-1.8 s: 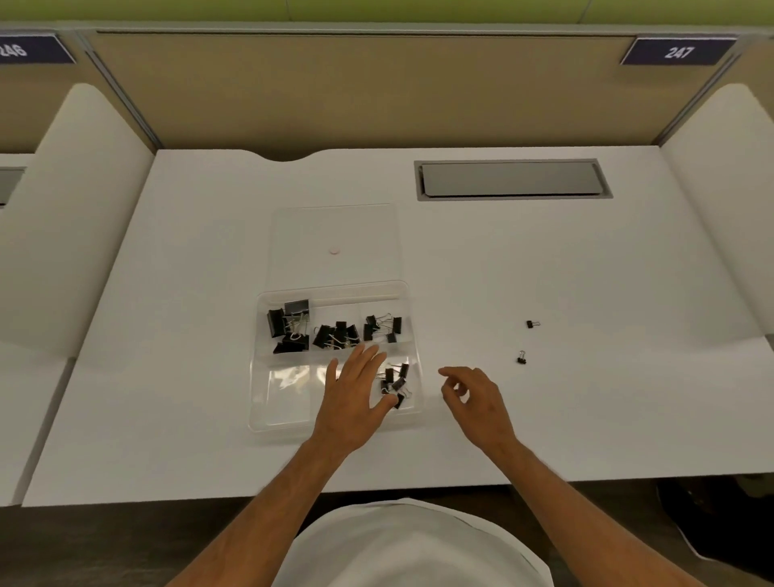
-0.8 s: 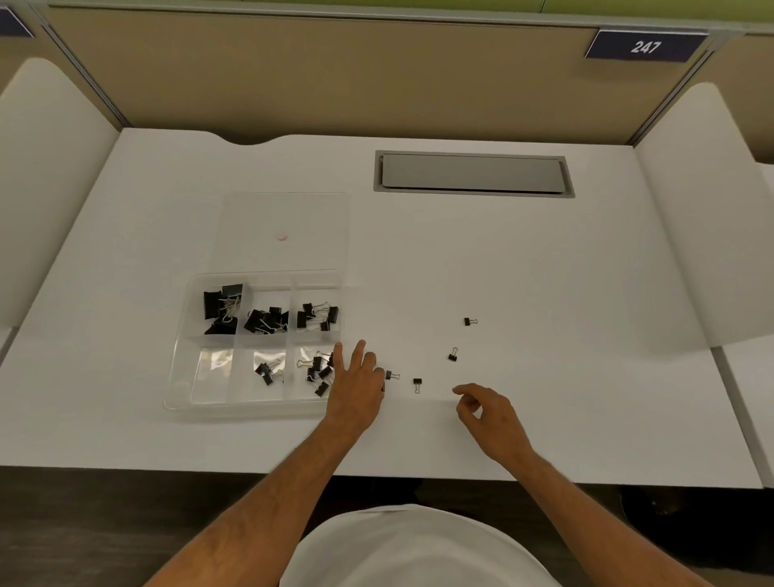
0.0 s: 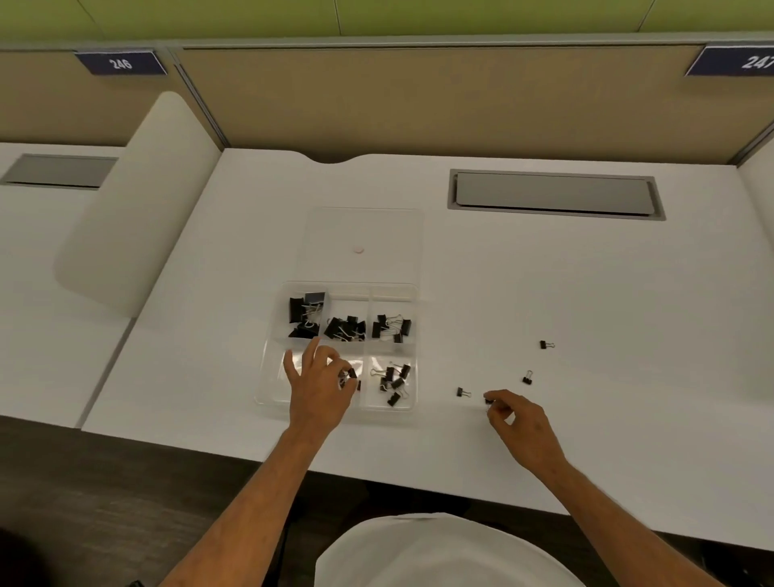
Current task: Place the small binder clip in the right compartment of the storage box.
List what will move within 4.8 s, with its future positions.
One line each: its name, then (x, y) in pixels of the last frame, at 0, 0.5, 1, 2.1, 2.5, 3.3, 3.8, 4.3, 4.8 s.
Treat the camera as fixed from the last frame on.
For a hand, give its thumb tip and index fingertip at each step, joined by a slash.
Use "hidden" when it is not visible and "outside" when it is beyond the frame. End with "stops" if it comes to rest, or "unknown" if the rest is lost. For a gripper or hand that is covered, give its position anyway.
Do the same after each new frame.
small black binder clip: (462, 392) (462, 392) (462, 392) (462, 392) (462, 392) (433, 378) (316, 366) (296, 370) (297, 369)
small black binder clip: (527, 379) (527, 379) (527, 379) (527, 393) (532, 397) (491, 385) (383, 372) (354, 373) (303, 370)
left hand: (352, 383)/(349, 378) (341, 391)/(341, 381) (405, 382)/(405, 372) (460, 398)/(463, 383) (449, 414)/(453, 395) (426, 384)/(424, 379) (310, 369)/(310, 366) (287, 382)/(288, 370) (268, 378)/(266, 351)
right hand: (494, 413)/(486, 400) (489, 416)/(482, 403) (525, 407)/(516, 397) (539, 392)/(530, 386) (536, 404)/(536, 401) (487, 391)/(488, 387) (379, 382)/(380, 374) (344, 380)/(346, 373) (299, 374)/(300, 367)

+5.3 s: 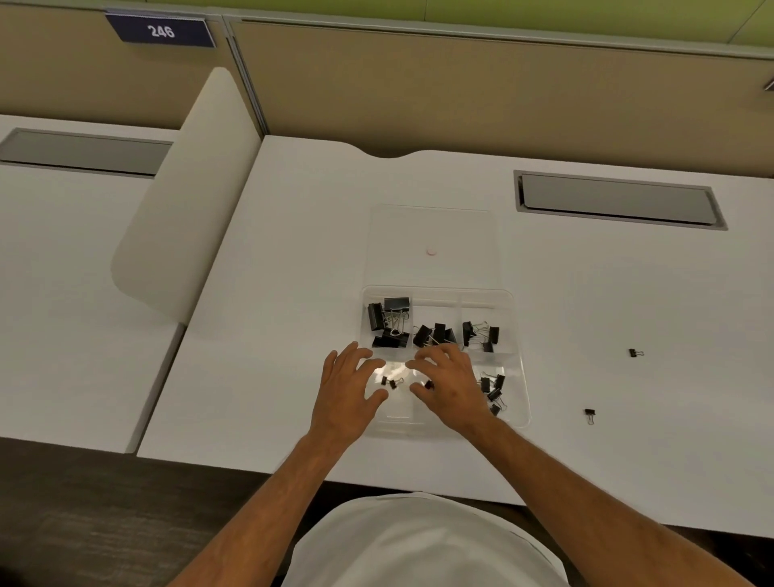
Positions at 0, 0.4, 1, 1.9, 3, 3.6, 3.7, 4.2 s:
small black binder clip: (590, 414) (590, 414) (590, 414) (590, 414) (533, 394) (395, 385) (394, 387) (394, 399)
small black binder clip: (634, 353) (634, 353) (634, 353) (652, 376) (586, 392) (499, 398) (498, 400) (477, 392)
left hand: (387, 390)/(383, 362) (463, 397)/(463, 374) (570, 412)/(566, 390) (593, 414)/(594, 394) (532, 389)/(534, 383) (393, 393)/(396, 388) (391, 394)/(393, 388) (391, 390)/(392, 374)
right hand: (417, 384)/(414, 365) (525, 399)/(524, 383) (644, 377)/(640, 359) (653, 379)/(651, 377) (580, 399)/(581, 391) (496, 408)/(499, 396) (493, 409)/(497, 396) (467, 399)/(469, 389)

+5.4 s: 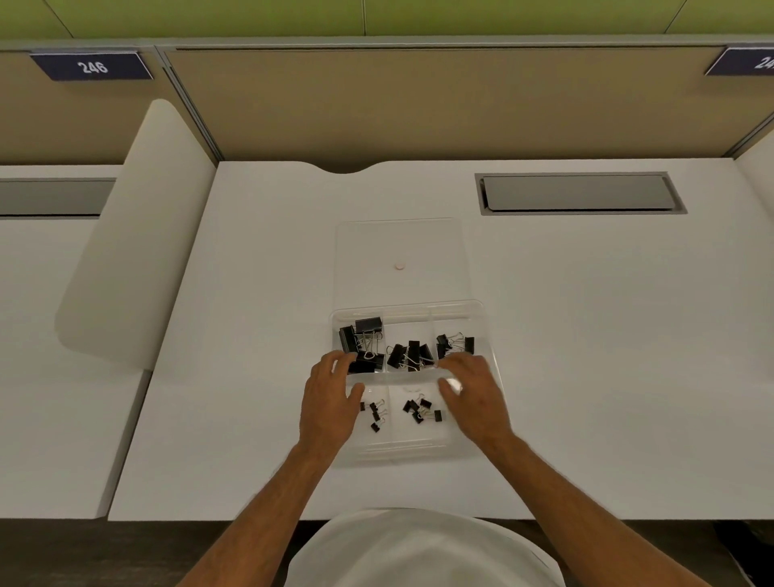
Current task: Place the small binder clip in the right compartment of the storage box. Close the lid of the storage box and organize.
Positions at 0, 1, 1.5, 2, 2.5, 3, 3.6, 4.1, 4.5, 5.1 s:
clear plastic box lid: (399, 263) (399, 263) (398, 257) (410, 245) (418, 354) (414, 373) (413, 373) (414, 373) (412, 362) (411, 359)
left hand: (357, 383)/(349, 353) (335, 296)/(328, 288) (324, 279)/(328, 265) (314, 263)/(315, 251) (331, 368)/(322, 345) (333, 400)/(324, 370) (329, 398)/(326, 373) (329, 432)/(329, 420) (325, 417)/(328, 406) (328, 424)/(329, 400)
right hand: (451, 378)/(449, 358) (488, 287)/(487, 284) (468, 264)/(468, 253) (511, 239)/(501, 239) (512, 345)/(512, 334) (501, 375)/(503, 353) (503, 384)/(502, 360) (504, 418)/(503, 402) (501, 413)/(500, 395) (494, 428)/(493, 402)

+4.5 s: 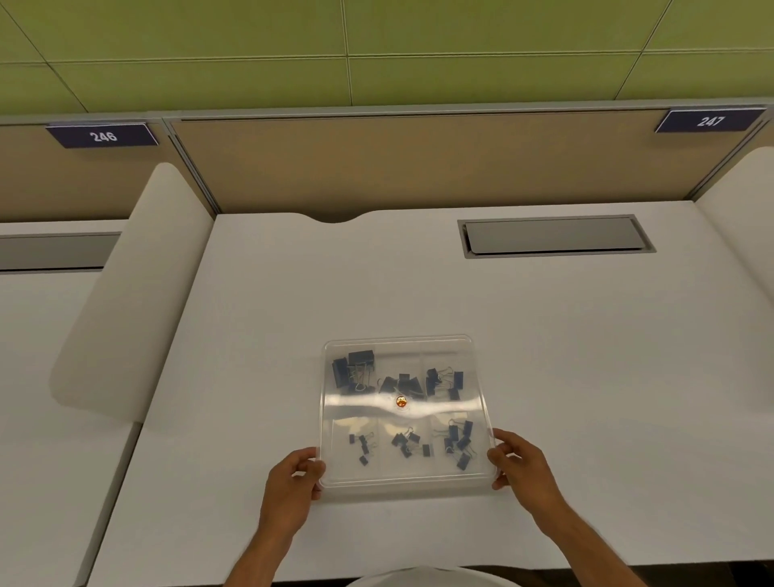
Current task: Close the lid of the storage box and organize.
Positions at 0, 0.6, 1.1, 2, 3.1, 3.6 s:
left hand: (317, 466)/(320, 454) (320, 474)/(321, 448) (331, 393)/(321, 372) (329, 349)/(324, 343) (370, 421)/(365, 383) (384, 438)/(368, 385)
right hand: (493, 455)/(491, 437) (487, 471)/(485, 445) (476, 387)/(480, 368) (471, 345)/(470, 346) (441, 417)/(444, 381) (433, 427)/(439, 380)

